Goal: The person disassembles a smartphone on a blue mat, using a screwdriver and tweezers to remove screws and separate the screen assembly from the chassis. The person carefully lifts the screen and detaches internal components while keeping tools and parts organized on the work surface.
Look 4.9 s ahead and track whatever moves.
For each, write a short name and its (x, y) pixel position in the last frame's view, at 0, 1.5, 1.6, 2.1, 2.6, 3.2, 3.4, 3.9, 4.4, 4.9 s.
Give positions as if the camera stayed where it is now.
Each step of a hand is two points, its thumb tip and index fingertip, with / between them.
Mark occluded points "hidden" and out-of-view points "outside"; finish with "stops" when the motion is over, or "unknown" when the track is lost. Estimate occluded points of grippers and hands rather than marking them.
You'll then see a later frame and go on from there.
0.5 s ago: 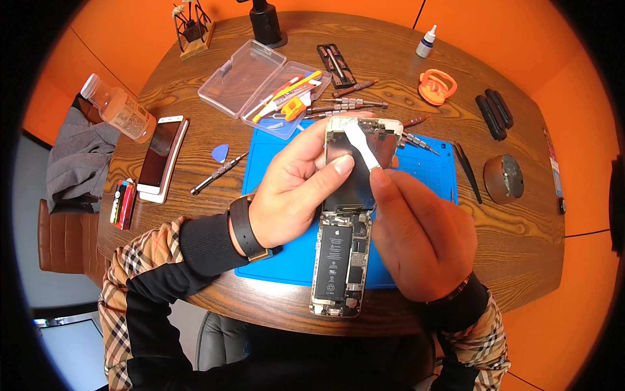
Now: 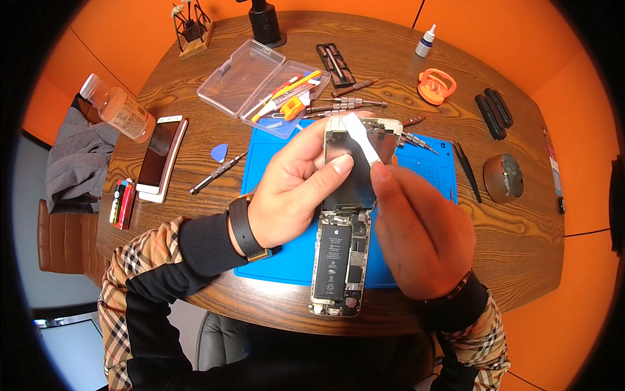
flat metal pry tool: (371, 156) (481, 170) (481, 167) (478, 171) (464, 185) (459, 185) (459, 186) hidden hidden hidden
left hand: (346, 159)/(362, 113) (331, 165)/(338, 108) (330, 165)/(337, 109) (342, 173)/(356, 111) (347, 174)/(352, 117) (349, 174)/(349, 117) (348, 175)/(350, 117) (349, 177)/(351, 112) (348, 180)/(352, 114) (346, 182)/(349, 116)
right hand: (391, 204)/(379, 169) (490, 167)/(482, 167) (492, 165)/(484, 164) (483, 174)/(479, 171) (471, 195)/(478, 194) (472, 197)/(477, 192) (471, 197)/(478, 192) (401, 201)/(386, 140) (398, 203)/(386, 144) (397, 205)/(384, 158)

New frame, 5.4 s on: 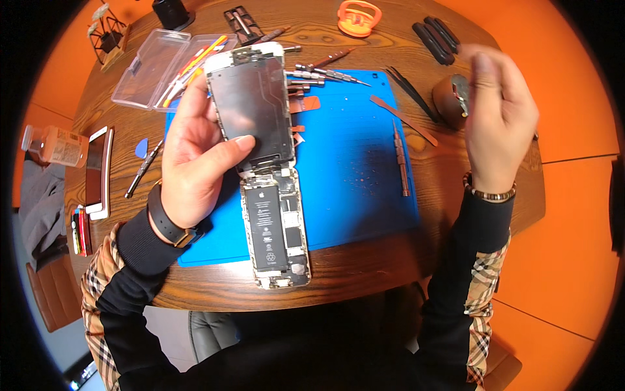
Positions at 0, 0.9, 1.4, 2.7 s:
silver precision screwdriver: (401, 159) (403, 157) (436, 142) (412, 93)
left hand: (247, 139)/(235, 65) (252, 144)/(238, 50) (252, 144)/(238, 52) (256, 124)/(246, 45)
right hand: (474, 56)/(465, 62) (405, 152)/(412, 133) (437, 117)/(420, 113) (423, 88)/(397, 65)

